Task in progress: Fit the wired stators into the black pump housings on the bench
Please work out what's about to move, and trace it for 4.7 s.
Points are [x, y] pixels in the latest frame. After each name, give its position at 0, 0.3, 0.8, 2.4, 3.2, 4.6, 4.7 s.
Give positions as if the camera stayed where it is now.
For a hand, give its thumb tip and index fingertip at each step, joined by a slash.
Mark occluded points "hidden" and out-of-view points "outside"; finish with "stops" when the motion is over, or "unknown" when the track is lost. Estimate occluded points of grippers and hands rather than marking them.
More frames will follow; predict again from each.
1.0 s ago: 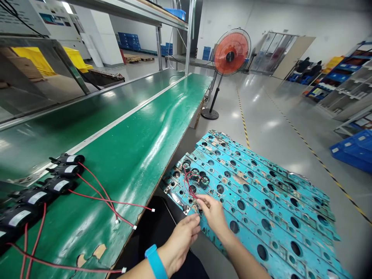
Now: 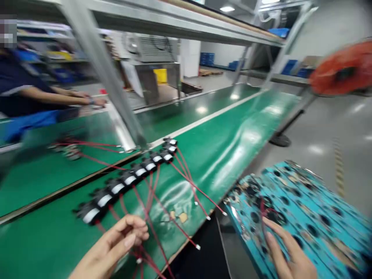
second bunch of black pumps with red wires: [103, 200] [103, 200] [99, 205] [74, 225] [282, 195] [312, 258] [312, 259]
right hand: [263, 237]/[260, 222] [156, 202]/[142, 195] [77, 239]/[67, 211] [40, 264]/[56, 218] [285, 200]/[271, 184] [328, 248]/[309, 240] [329, 244]/[310, 236]

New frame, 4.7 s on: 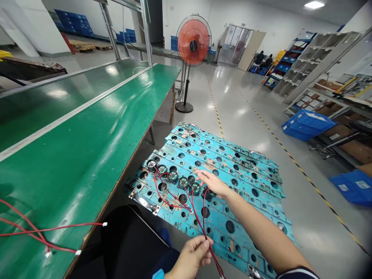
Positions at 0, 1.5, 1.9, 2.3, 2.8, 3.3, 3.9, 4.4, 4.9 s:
third bunch of black pumps with red wires: outside outside outside outside outside outside hidden outside [239, 212]
left hand: [210, 239]/[213, 244] [211, 246]/[209, 248] [197, 278]/[197, 274] unknown
right hand: [197, 174]/[194, 174] [212, 221]/[203, 213] [217, 225]/[210, 219] [200, 236]/[196, 223] outside unknown

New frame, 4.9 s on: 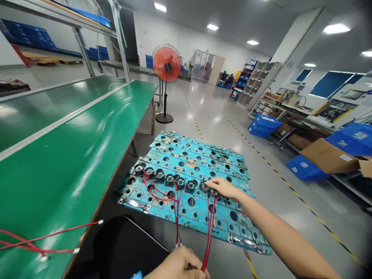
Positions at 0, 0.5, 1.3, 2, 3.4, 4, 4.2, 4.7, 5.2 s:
left hand: [210, 275]/outside [222, 258]/[224, 268] [231, 256]/[233, 266] [238, 245]/[240, 261] [173, 205]/[170, 201] [184, 208]/[183, 209] [195, 206]/[192, 213] [191, 213]/[189, 215] [201, 211]/[207, 195]
right hand: [205, 183]/[210, 190] [200, 186]/[205, 191] [207, 188]/[204, 186] [227, 228]/[218, 223] [174, 224]/[178, 212] [205, 213]/[207, 200] [205, 221]/[208, 212] [209, 220]/[211, 220] [224, 216]/[219, 202]

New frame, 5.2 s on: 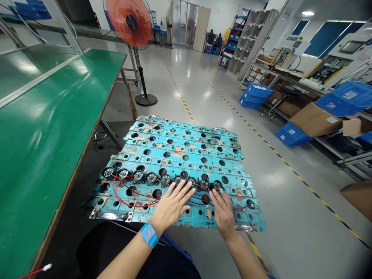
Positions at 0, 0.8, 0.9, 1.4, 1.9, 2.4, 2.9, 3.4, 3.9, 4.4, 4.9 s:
fourth bunch of black pumps with red wires: hidden hidden hidden hidden hidden hidden hidden hidden hidden [236, 154] [237, 186]
left hand: [191, 207]/[196, 189] [189, 207]/[197, 193] [189, 210]/[198, 196] outside unknown
right hand: [217, 205]/[210, 194] [221, 198]/[218, 197] [221, 200]/[218, 200] [147, 261]/[137, 257] unknown

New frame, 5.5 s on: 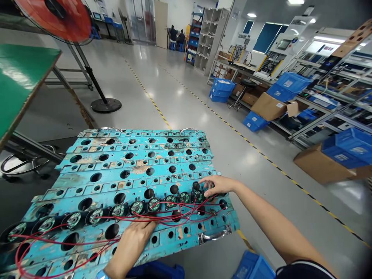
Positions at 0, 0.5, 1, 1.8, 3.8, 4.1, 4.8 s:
left hand: [147, 227]/[156, 223] [157, 226]/[162, 219] [159, 238]/[164, 228] [167, 241]/[165, 246] unknown
right hand: [205, 196]/[198, 183] [208, 211]/[203, 213] [178, 232]/[176, 231] [196, 246]/[202, 249] unknown

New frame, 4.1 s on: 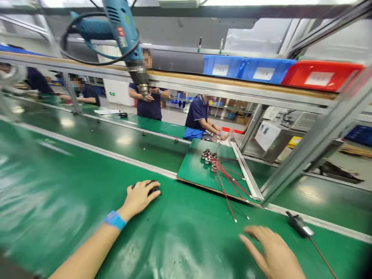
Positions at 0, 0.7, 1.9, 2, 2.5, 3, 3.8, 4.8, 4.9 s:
black pump housing: [139, 188] [199, 226] [204, 239] [203, 240] [202, 239] [208, 254] stops
black pump housing: [153, 188] [158, 200] [158, 200] [158, 200] [158, 200] [161, 200] [191, 218] [194, 229] [192, 229]
stator with red wire: hidden [214, 169] [203, 226] [203, 228] [205, 233] [204, 216] [201, 194] [198, 216] [194, 217]
left hand: [158, 191]/[159, 185] [195, 238]/[204, 213] [202, 243]/[211, 238] [202, 244]/[211, 239] [208, 239]/[214, 238] [166, 194]/[161, 184] [193, 223]/[192, 203] [194, 228]/[201, 224] [191, 226]/[200, 223]

